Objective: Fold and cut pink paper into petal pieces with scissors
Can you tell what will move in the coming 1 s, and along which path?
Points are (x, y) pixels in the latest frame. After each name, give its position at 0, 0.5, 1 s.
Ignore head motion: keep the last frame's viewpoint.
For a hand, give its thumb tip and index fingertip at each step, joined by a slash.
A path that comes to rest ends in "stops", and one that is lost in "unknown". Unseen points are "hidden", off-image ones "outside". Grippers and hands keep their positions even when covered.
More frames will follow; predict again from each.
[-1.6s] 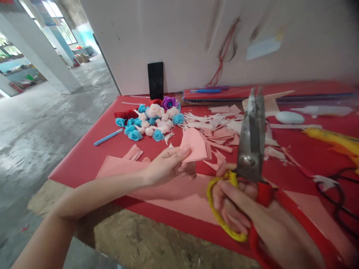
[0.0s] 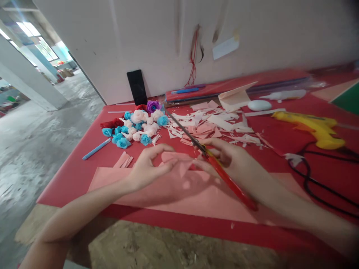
scissors with yellow and red handles: (209, 155) (209, 163) (205, 160)
folded pink paper petal stack: (177, 161) (183, 168) (187, 173)
left hand: (176, 160)/(175, 156) (184, 166)/(182, 165) (185, 171)/(185, 171)
right hand: (195, 164)/(196, 152) (212, 166)/(209, 165) (179, 180)/(179, 187)

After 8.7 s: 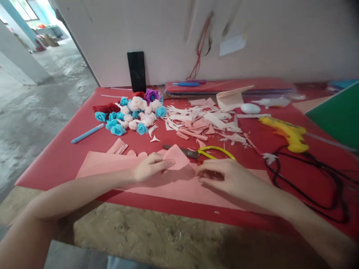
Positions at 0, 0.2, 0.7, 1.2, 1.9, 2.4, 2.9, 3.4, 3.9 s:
right hand: (197, 177)/(195, 177) (211, 198)/(203, 191) (217, 211)/(207, 199) (216, 208)/(214, 214) (214, 191)/(206, 194) (216, 210)/(215, 211) (214, 207)/(214, 212) (216, 190)/(209, 192) (213, 200)/(205, 195)

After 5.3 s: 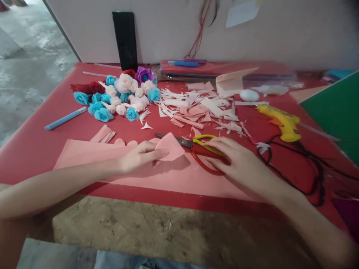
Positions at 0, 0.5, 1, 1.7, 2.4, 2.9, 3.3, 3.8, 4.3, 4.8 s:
right hand: (207, 155)/(202, 144) (203, 166)/(200, 164) (195, 162)/(194, 164) (186, 160)/(181, 161) (175, 180)/(171, 180) (191, 170)/(189, 173) (202, 181)/(198, 184) (212, 188)/(199, 188) (219, 158)/(220, 161) (198, 119)/(193, 121)

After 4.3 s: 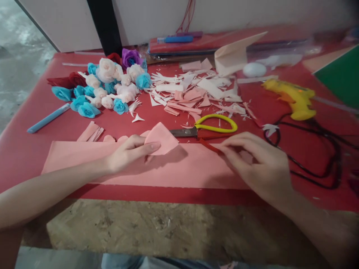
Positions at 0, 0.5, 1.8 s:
folded pink paper petal stack: (162, 139) (161, 139) (169, 171)
left hand: (162, 145)/(146, 162) (160, 145)/(147, 164) (163, 170)/(171, 170)
right hand: (220, 147)/(220, 150) (195, 104)/(189, 108) (190, 164)/(188, 158)

